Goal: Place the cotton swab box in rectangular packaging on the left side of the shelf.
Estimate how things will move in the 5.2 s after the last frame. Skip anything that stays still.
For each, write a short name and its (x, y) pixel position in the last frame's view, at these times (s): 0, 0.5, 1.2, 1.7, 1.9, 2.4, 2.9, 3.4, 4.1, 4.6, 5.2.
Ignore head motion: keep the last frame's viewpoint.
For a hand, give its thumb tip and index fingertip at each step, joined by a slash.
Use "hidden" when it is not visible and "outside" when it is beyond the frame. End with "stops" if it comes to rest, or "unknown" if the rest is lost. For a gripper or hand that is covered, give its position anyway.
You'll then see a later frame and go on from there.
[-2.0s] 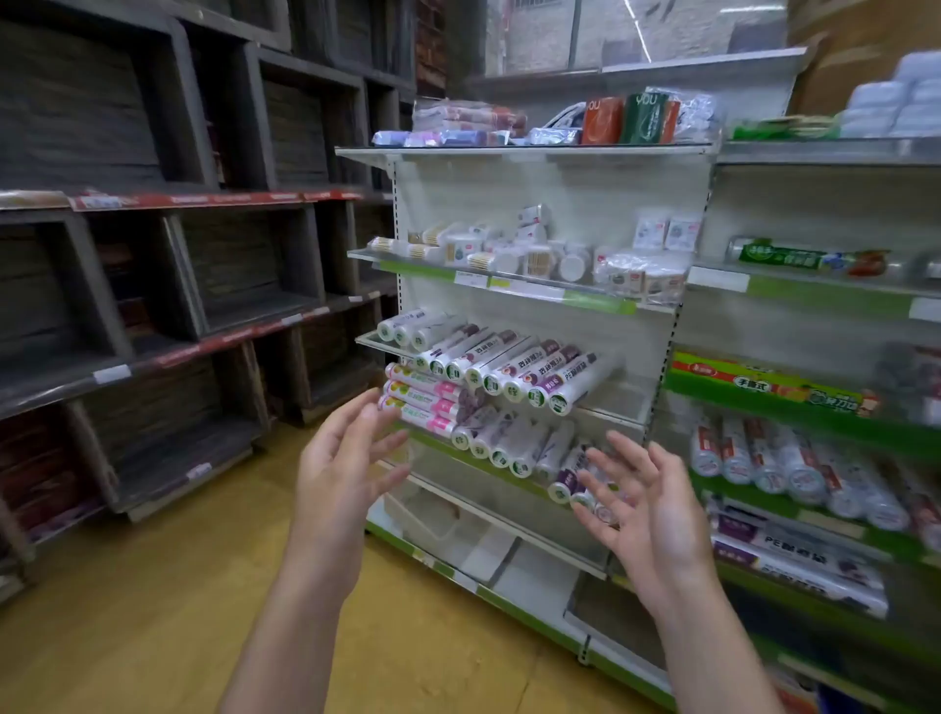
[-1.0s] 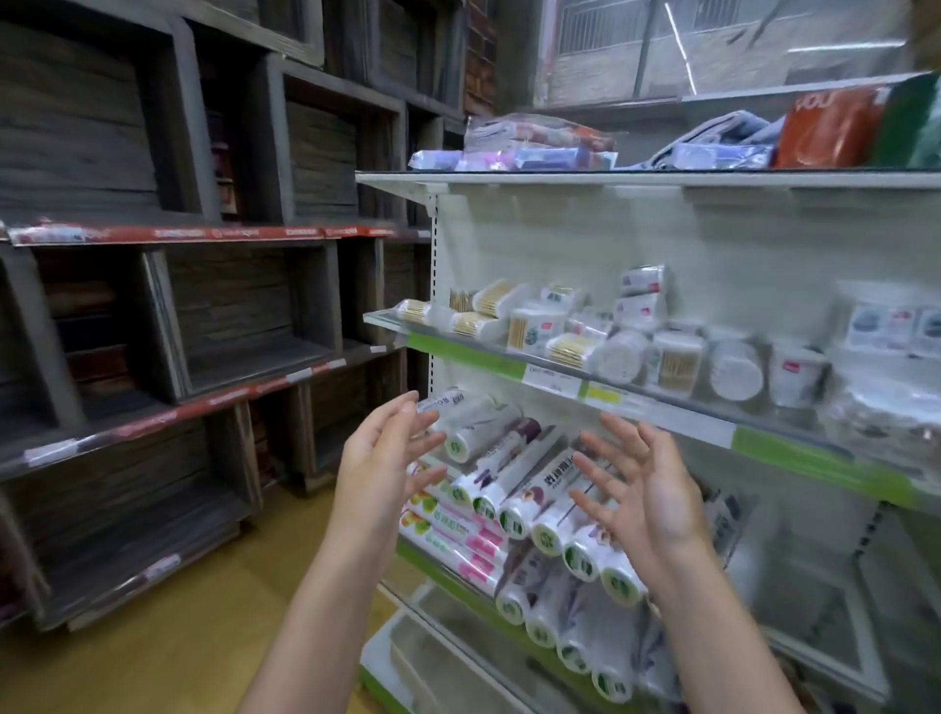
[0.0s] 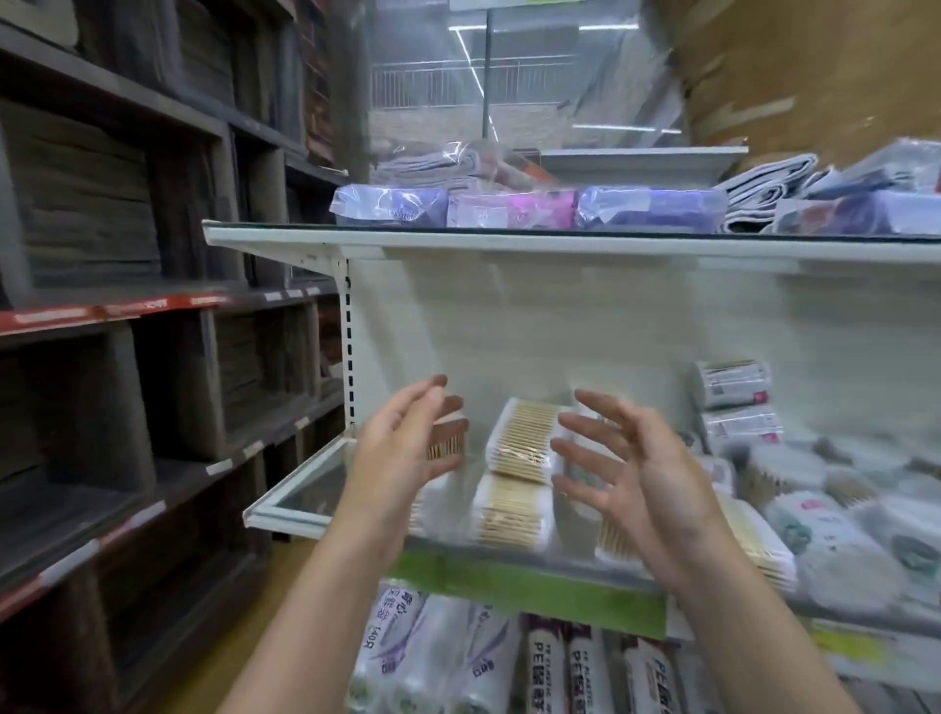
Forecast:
rectangular cotton swab pack: (526, 439) (532, 439) (496, 404) (431, 363) (422, 361) (400, 367) (398, 410) (401, 416) (399, 400) stops
rectangular cotton swab pack: (426, 508) (426, 508) (426, 508) (426, 508) (426, 508) (426, 508) (426, 508) (426, 508) (426, 508) (396, 506) (327, 538)
left hand: (435, 388)/(446, 376) (519, 417)/(491, 402) (490, 424)/(493, 363) (416, 373)/(419, 353) (400, 360)/(406, 354) (372, 363)/(375, 361) (375, 408)/(376, 402) (383, 414)/(370, 403) (393, 502)/(403, 444) (356, 529)/(386, 478) (267, 566)/(266, 516)
right hand: (612, 401)/(571, 395) (539, 405)/(554, 393) (538, 365)/(530, 372) (453, 367)/(473, 320) (442, 360)/(458, 343) (416, 364)/(428, 358) (407, 398)/(432, 402) (417, 400)/(432, 391) (440, 432)/(438, 419) (435, 519)/(418, 477) (368, 557)/(374, 527)

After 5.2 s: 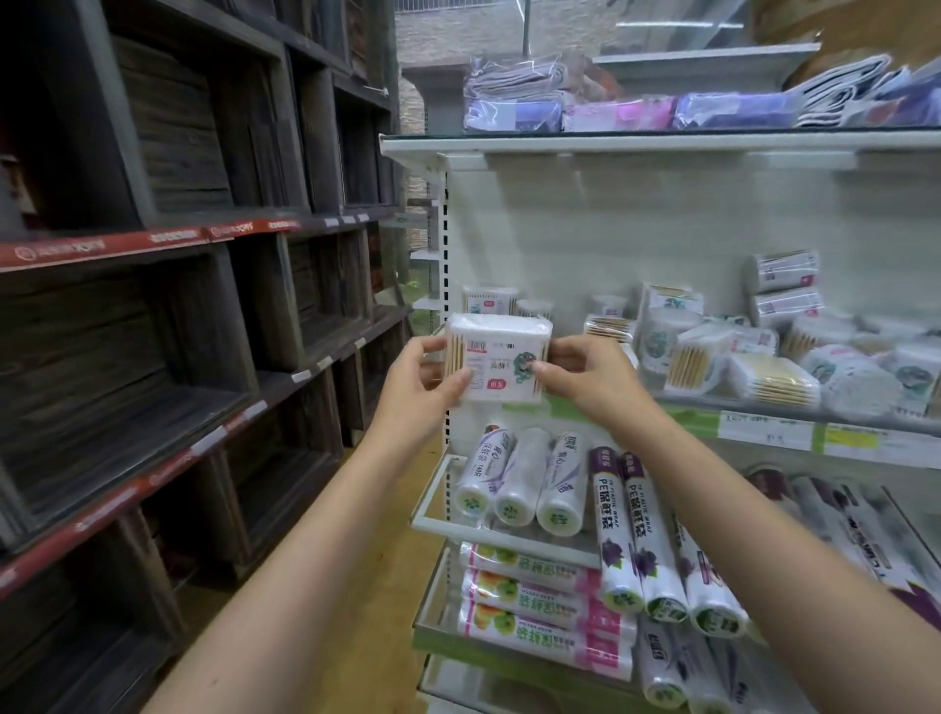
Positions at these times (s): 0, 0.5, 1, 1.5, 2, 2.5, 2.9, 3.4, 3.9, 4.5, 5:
rectangular cotton swab pack: (497, 358) (491, 368) (452, 301) (462, 296) (478, 312) (482, 309) stops
rectangular cotton swab pack: (625, 355) (625, 355) (625, 355) (625, 355) (625, 355) (625, 355) (625, 355) (605, 362) (610, 322) (577, 254) (562, 275)
left hand: (468, 368)/(459, 342) (458, 359)/(455, 341) (445, 326)/(444, 313) (450, 290)/(439, 269) (471, 315)/(459, 299) (477, 319)/(466, 308) (472, 301)/(459, 291) (586, 341)/(577, 357) (581, 300)/(597, 308) (545, 243)/(538, 232) (535, 263)/(535, 249)
right hand: (528, 366)/(525, 353) (512, 385)/(522, 354) (452, 331)/(458, 323) (474, 282)/(491, 263) (489, 310)/(510, 293) (494, 303)/(514, 284) (538, 301)/(550, 293) (617, 342)/(613, 334) (591, 354)/(608, 320) (585, 253)/(582, 255) (568, 282)/(594, 255)

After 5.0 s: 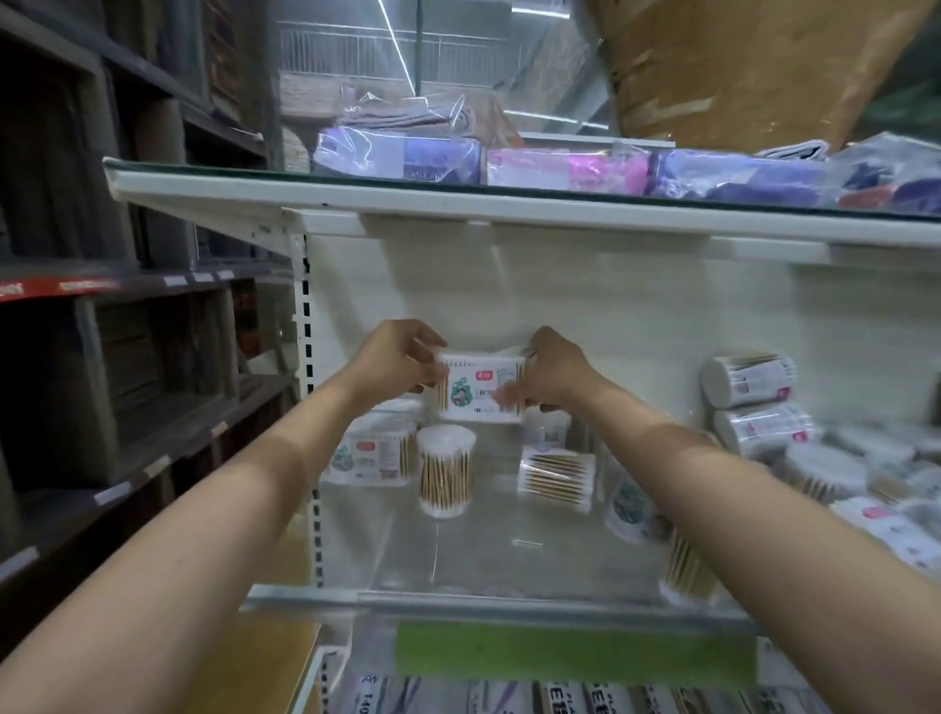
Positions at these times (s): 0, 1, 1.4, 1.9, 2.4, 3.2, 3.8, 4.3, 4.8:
rectangular cotton swab pack: (481, 386) (479, 432) (476, 418) stops
cylindrical cotton swab tub: (445, 470) (445, 470) (453, 474) (570, 517) (609, 526) (603, 520) stops
rectangular cotton swab pack: (691, 567) (691, 567) (691, 567) (691, 567) (691, 567) (703, 508) (517, 421) (472, 439) (473, 454)
left hand: (442, 372)/(441, 350) (437, 385)/(434, 353) (463, 493)/(448, 458) (574, 508)/(540, 476) (621, 508)/(575, 448) (741, 558)/(700, 527) (489, 436)/(476, 402) (448, 418)/(436, 388) (446, 431)/(442, 393)
right hand: (491, 400)/(522, 357) (501, 426)/(507, 394) (476, 469)/(474, 455) (588, 494)/(601, 508) (711, 446)/(676, 453) (764, 463)/(722, 438) (583, 375)/(570, 356) (494, 432)/(512, 403) (508, 425)/(517, 398)

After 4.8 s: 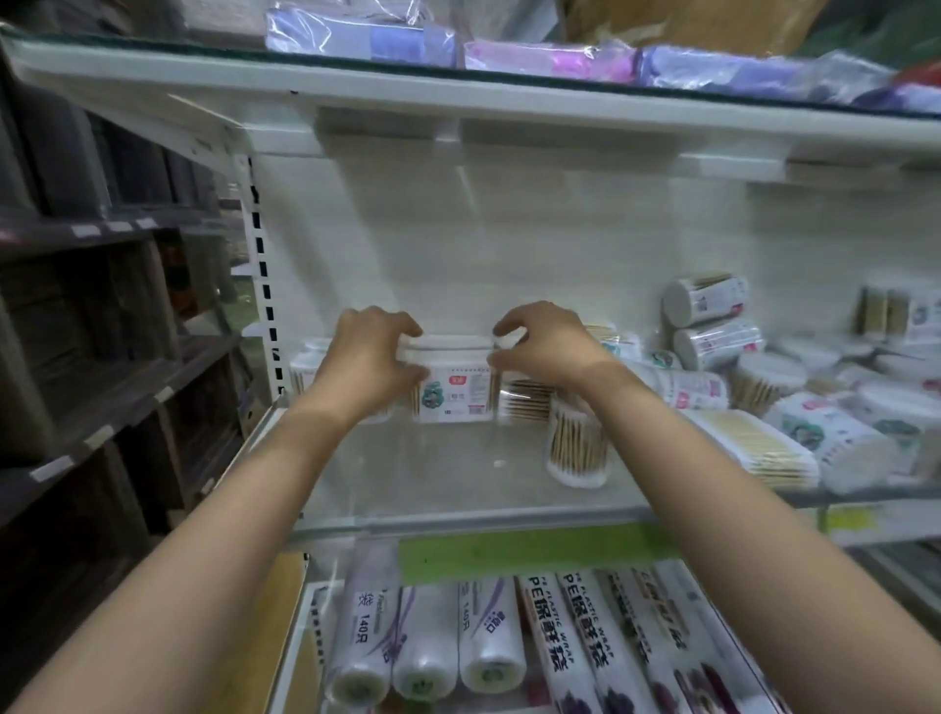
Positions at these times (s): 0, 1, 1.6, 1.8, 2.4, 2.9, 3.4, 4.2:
rectangular cotton swab pack: (753, 448) (768, 451) (775, 400) (772, 406) (521, 390) (349, 410) (336, 406) (338, 413)
left hand: (425, 363)/(417, 327) (774, 475)/(727, 410) (800, 423)/(779, 395) (805, 425)/(778, 400) (523, 394)/(475, 401) (296, 443)/(319, 409) (312, 416)/(304, 411) (320, 396)/(271, 348)
right hand: (488, 353)/(493, 327) (799, 402)/(754, 401) (847, 370)/(789, 344) (818, 400)/(776, 404) (593, 378)/(561, 404) (405, 410)/(380, 410) (371, 400)/(378, 400) (387, 394)/(407, 404)

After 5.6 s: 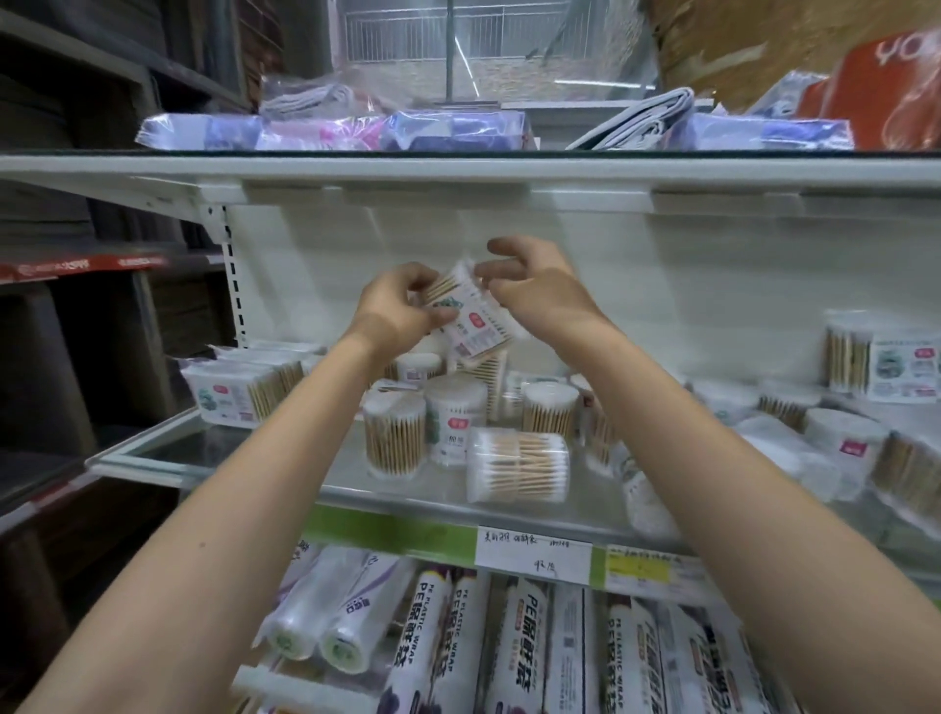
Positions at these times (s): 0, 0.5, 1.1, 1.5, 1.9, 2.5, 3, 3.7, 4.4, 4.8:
rectangular cotton swab pack: (465, 311) (347, 327) (285, 372) (301, 386) (329, 413) (316, 400) stops
rectangular cotton swab pack: (482, 377) (482, 377) (482, 377) (482, 377) (482, 377) (482, 377) (480, 369) (476, 357) (392, 308) (300, 371)
left hand: (453, 310)/(446, 284) (318, 331)/(306, 322) (258, 375)/(260, 344) (282, 387)/(284, 358) (308, 418)/(313, 369) (302, 397)/(308, 356) (354, 360)/(357, 331) (441, 339)/(451, 344) (388, 286)/(364, 300) (271, 362)/(255, 344)
right hand: (495, 283)/(490, 246) (365, 333)/(393, 300) (303, 369)/(328, 349) (294, 376)/(322, 347) (335, 421)/(341, 371) (322, 404)/(340, 358) (373, 354)/(398, 332) (496, 349)/(507, 340) (411, 332)/(419, 297) (310, 347)/(311, 333)

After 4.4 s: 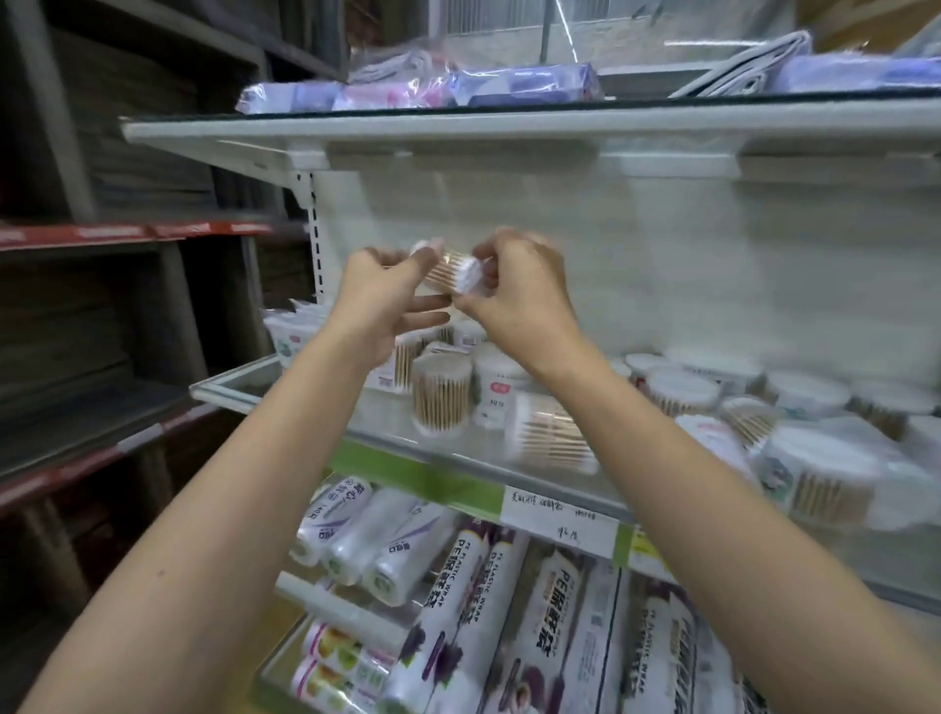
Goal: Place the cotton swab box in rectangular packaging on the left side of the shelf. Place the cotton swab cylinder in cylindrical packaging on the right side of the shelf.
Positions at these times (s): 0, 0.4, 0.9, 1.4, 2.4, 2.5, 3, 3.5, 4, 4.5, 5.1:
rectangular cotton swab pack: (447, 271) (354, 324) (283, 332) (298, 359) (307, 353) (311, 353) (311, 353) (311, 353) hidden hidden hidden
rectangular cotton swab pack: hidden hidden hidden hidden hidden hidden hidden hidden (759, 377) (717, 377) (723, 352)
left hand: (441, 246)/(421, 261) (332, 311)/(322, 295) (223, 326)/(243, 296) (247, 352)/(259, 331) (262, 324)/(243, 281) (255, 303)/(240, 261) (395, 351)/(390, 334) (684, 379)/(695, 364) (733, 362)/(738, 350) (691, 342)/(685, 338) (702, 337)/(693, 303)
right hand: (459, 292)/(471, 259) (365, 298)/(369, 287) (277, 323)/(300, 347) (277, 357)/(311, 335) (289, 354)/(332, 333) (286, 349)/(332, 325) (411, 373)/(410, 358) (749, 383)/(746, 365) (919, 405)/(906, 390) (761, 363)/(765, 346) (751, 355)/(765, 321)

